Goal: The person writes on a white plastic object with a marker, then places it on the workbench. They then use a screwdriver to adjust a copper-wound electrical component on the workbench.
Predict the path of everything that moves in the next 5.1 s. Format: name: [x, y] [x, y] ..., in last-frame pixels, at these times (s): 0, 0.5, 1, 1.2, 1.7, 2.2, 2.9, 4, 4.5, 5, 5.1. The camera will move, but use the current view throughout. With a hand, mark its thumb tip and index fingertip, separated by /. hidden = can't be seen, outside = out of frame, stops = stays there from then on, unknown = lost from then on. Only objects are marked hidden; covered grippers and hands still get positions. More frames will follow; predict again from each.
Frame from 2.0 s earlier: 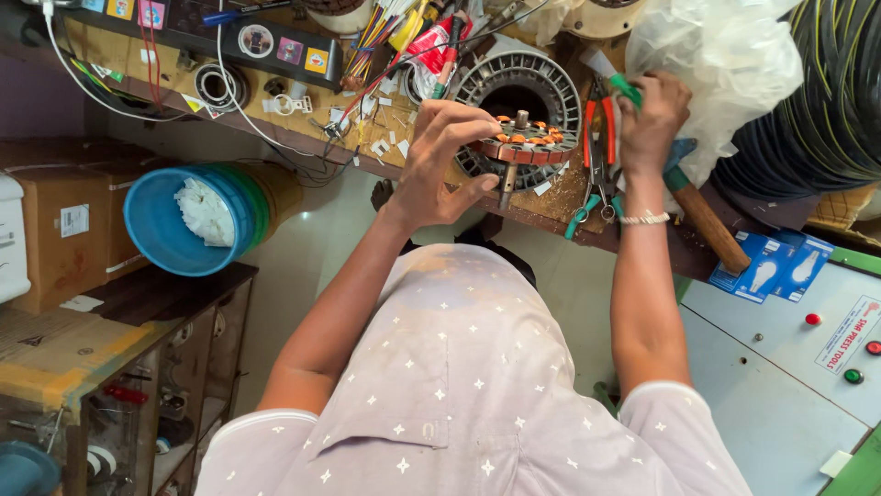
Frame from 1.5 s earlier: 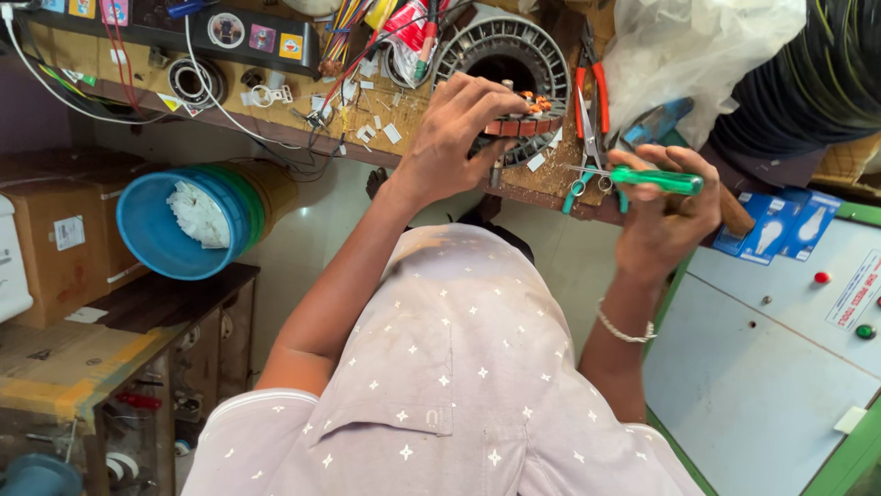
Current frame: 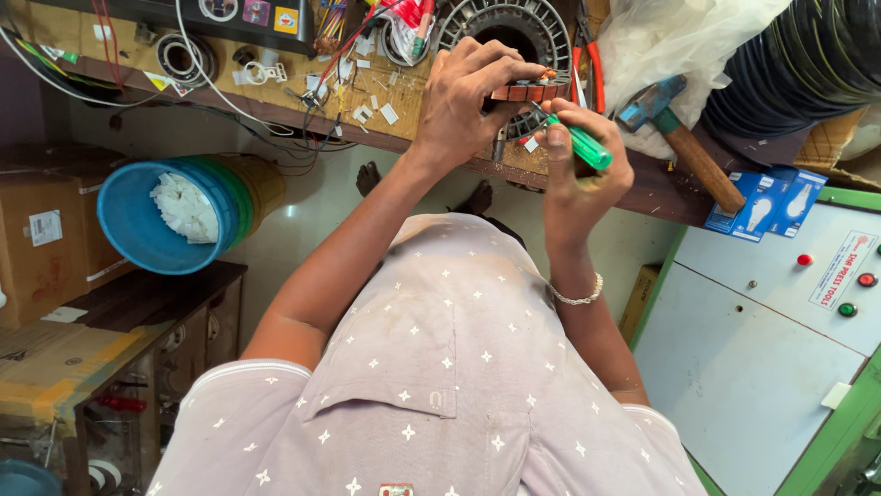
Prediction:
copper-wound stator with shaft: [524, 87] [530, 94] [537, 96] [535, 97] [537, 100] [520, 102] [522, 100] [518, 95] [520, 81] [546, 74] [546, 74]
green-handled screwdriver: [575, 139] [644, 111] [621, 133] [621, 117] [655, 112] [670, 147] [572, 170] [646, 29] stops
left hand: [527, 111]/[540, 70] [523, 100]/[524, 56] [529, 98]/[526, 57] [529, 98]/[527, 61] [533, 99]/[527, 58] [493, 95]/[515, 68] [500, 106]/[535, 76] [497, 99]/[508, 65] [497, 102]/[506, 47] [355, 149]/[343, 143] [365, 137]/[353, 132]
right hand: [555, 124]/[563, 113] [631, 65]/[643, 59] [580, 70]/[601, 64] [577, 61]/[598, 55] [621, 51]/[628, 49] [638, 113]/[650, 103] [533, 129]/[549, 128] [514, 101]/[526, 60] [508, 100]/[532, 50] [569, 187]/[562, 185] [566, 187]/[561, 184]

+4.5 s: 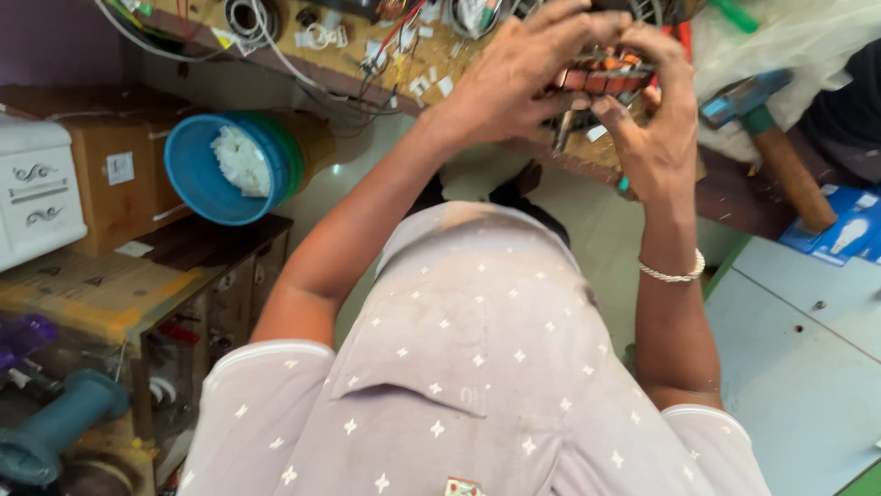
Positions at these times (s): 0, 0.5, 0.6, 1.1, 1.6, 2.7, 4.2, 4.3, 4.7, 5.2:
copper-wound stator with shaft: [597, 73] [639, 60] stops
translucent white plastic bag: [778, 58] [778, 58] [778, 58] [778, 58] [778, 58] [778, 58] hidden hidden hidden outside
left hand: [575, 99]/[597, 40] [412, 131]/[401, 123] [424, 119]/[413, 113] [469, 67]/[468, 9] [427, 131]/[433, 123] [329, 109]/[333, 102] [481, 212]/[478, 199] [482, 211]/[478, 201] [490, 198]/[485, 188] [479, 189]/[477, 186]
right hand: [589, 98]/[626, 45] [634, 192]/[627, 189] [631, 192]/[626, 187] [619, 211]/[614, 204] [632, 220]/[627, 212] [609, 220]/[604, 213] unknown

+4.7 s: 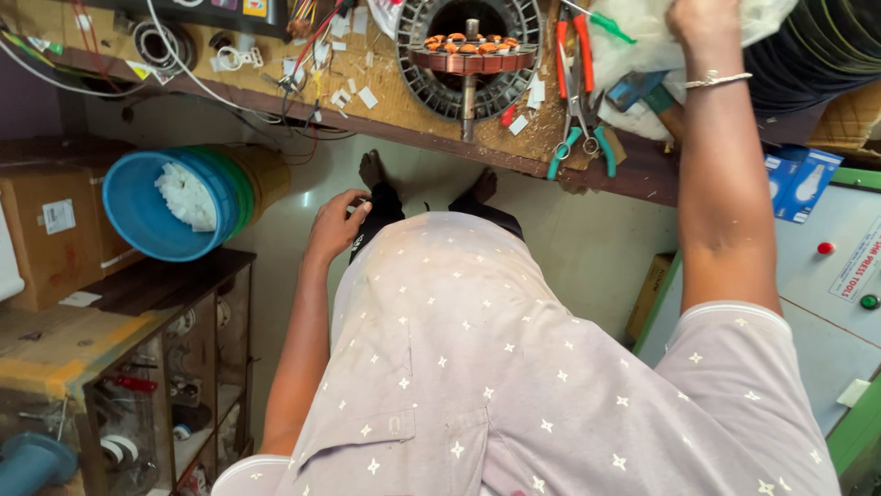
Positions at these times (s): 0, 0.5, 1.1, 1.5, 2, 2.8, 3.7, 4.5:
translucent white plastic bag: hidden [698, 18] [665, 10] [609, 65] stops
metal scissors: [575, 114] [575, 114] [575, 114] [575, 114] [575, 114] [575, 114] [604, 159] [663, 183]
small white insulation piece: hidden hidden hidden [540, 172] [385, 135] [376, 151] [372, 134] [454, 163]
left hand: [367, 205]/[365, 196] [354, 197]/[357, 195] [370, 109]/[341, 76] [322, 121]/[314, 96] [284, 132]/[263, 100] [376, 154]/[380, 143] [363, 133]/[371, 119] [442, 154]/[451, 146]

